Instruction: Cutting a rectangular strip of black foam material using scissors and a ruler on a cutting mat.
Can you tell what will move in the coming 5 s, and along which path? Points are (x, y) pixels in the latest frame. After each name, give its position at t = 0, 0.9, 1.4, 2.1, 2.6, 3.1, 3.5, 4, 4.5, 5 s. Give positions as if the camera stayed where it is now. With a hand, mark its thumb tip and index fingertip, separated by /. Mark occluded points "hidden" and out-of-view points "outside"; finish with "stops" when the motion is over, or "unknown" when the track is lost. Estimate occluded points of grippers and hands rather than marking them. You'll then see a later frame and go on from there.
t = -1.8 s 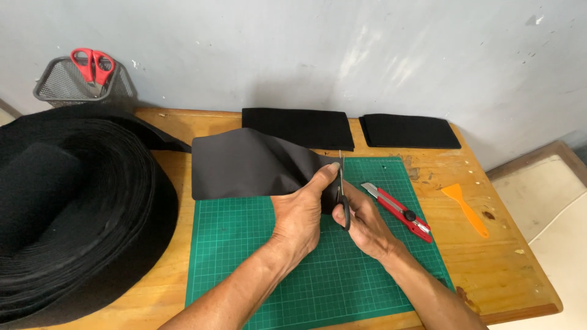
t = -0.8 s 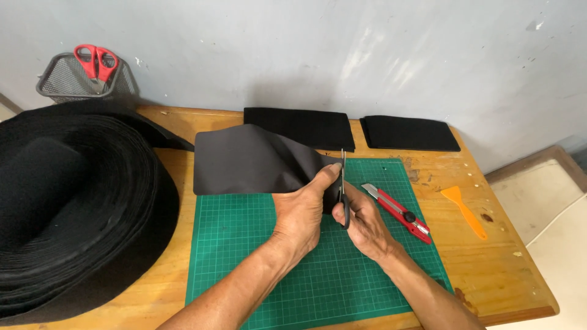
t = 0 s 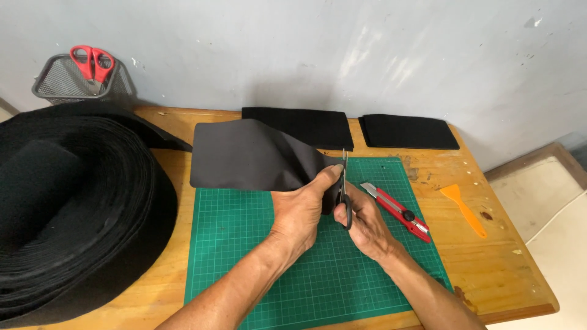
black foam strip: (266, 158) (267, 148) (266, 141) (268, 133) (265, 125) (269, 126) (264, 120) (266, 117) stops
left hand: (341, 172)/(325, 165) (344, 171)/(332, 166) (341, 169)/(327, 163) (342, 166)/(327, 157) (336, 165)/(324, 157) (331, 165)/(320, 155) (329, 169)/(317, 156) (332, 171)/(318, 148) (331, 173)/(317, 146) (325, 173)/(314, 144)
right hand: (332, 202)/(332, 215) (334, 203)/(330, 214) (335, 204)/(329, 214) (337, 206)/(333, 219) (338, 210)/(333, 219) (338, 209)/(335, 222) (338, 208)/(336, 223) (336, 210)/(333, 223) (337, 210)/(334, 224) (336, 212)/(338, 228)

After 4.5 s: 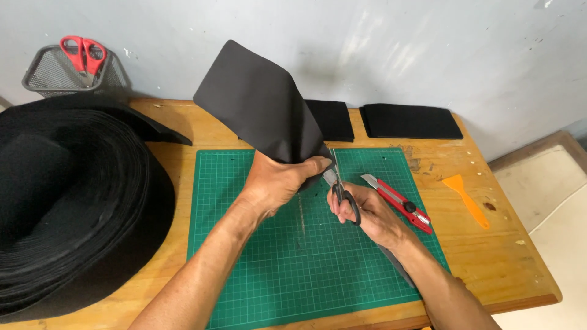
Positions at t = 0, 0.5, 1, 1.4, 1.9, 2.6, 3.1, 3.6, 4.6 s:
black foam strip: (264, 107) (263, 105) (262, 105) (261, 104) (267, 108) (267, 107) (269, 112) (292, 130) (275, 118)
black-handled scissors: (339, 183) (336, 184) (335, 185) (335, 185) (336, 185) (335, 185) (391, 159) (378, 164) (343, 184)
left hand: (329, 164)/(316, 137) (324, 165)/(313, 135) (322, 166)/(308, 137) (323, 168)/(310, 138) (323, 171)/(313, 144) (325, 169)/(312, 141) (335, 169)/(320, 144) (341, 182)/(326, 159) (332, 164)/(313, 139)
right hand: (336, 202)/(333, 217) (335, 205)/(338, 221) (335, 205)/(340, 225) (335, 204)/(339, 222) (335, 204)/(341, 225) (331, 204)/(340, 224) (387, 178)/(354, 168) (363, 174)/(361, 170) (334, 202)/(337, 211)

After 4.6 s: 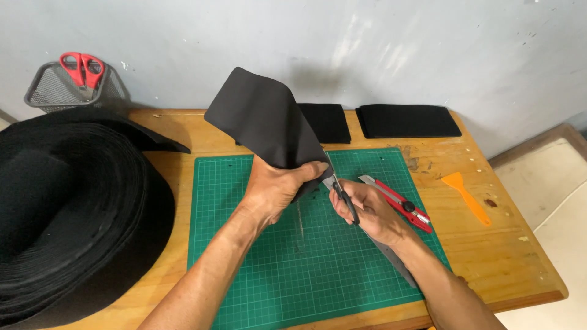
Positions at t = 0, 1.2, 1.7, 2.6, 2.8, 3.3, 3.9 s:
black foam strip: (268, 124) (270, 127) (267, 125) (273, 128) (264, 120) (264, 123) (281, 152)
black-handled scissors: (338, 186) (335, 184) (336, 184) (335, 184) (334, 183) (340, 181) (374, 156)
left hand: (325, 167)/(307, 143) (324, 162)/(300, 140) (324, 165)/(301, 140) (322, 164)/(298, 140) (319, 165)/(295, 141) (321, 161)/(298, 139) (343, 176)/(324, 160)
right hand: (330, 205)/(333, 213) (329, 205)/(331, 218) (328, 205)/(338, 219) (328, 205)/(336, 216) (327, 203)/(337, 217) (331, 195)/(338, 214) (356, 172)/(367, 163)

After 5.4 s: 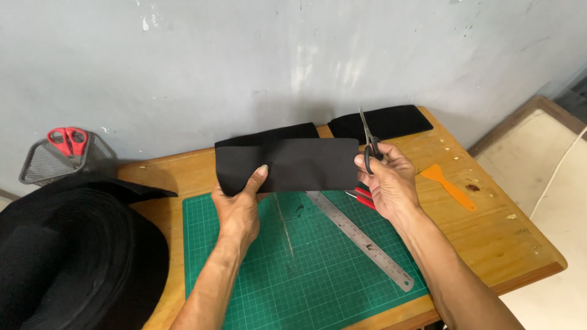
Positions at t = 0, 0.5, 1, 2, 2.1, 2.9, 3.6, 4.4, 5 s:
black foam strip: (288, 166) (287, 163) (297, 160) (263, 146) (263, 146) (283, 154) (305, 163) stops
black-handled scissors: (370, 141) (365, 144) (374, 139) (334, 205) (328, 208) stops
left hand: (270, 163)/(254, 165) (266, 161)/(250, 168) (262, 164)/(254, 165) (231, 155)/(223, 158) (232, 156)/(224, 159) (250, 160)/(242, 161) (244, 178)/(241, 154) (246, 168)/(240, 153) (238, 167)/(235, 156)
right hand: (355, 158)/(367, 147) (353, 159)/(366, 150) (363, 155)/(376, 147) (349, 215)/(348, 209) (346, 217)/(345, 214) (359, 161)/(345, 145) (366, 158)/(378, 134) (367, 153)/(372, 147) (371, 152)/(375, 147)

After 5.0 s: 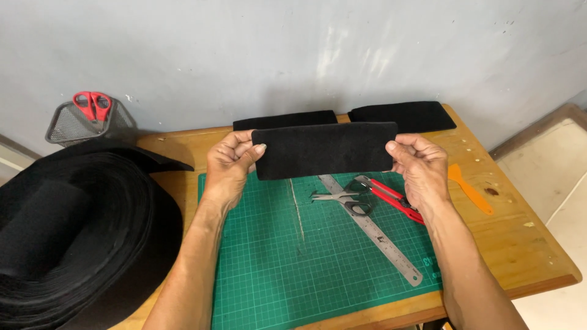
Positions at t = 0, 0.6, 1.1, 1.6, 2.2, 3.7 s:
black foam strip: (326, 150) (327, 150) (386, 122) (402, 118) (400, 120) (389, 116)
left hand: (259, 147)/(256, 136) (265, 149)/(262, 139) (271, 149)/(267, 141) (272, 148)/(267, 142) (269, 149)/(263, 143) (250, 148)/(234, 136)
right hand: (393, 145)/(398, 140) (392, 142)/(397, 137) (438, 116)/(444, 112) (449, 112)/(455, 107) (441, 113)/(447, 108) (333, 193)/(329, 174)

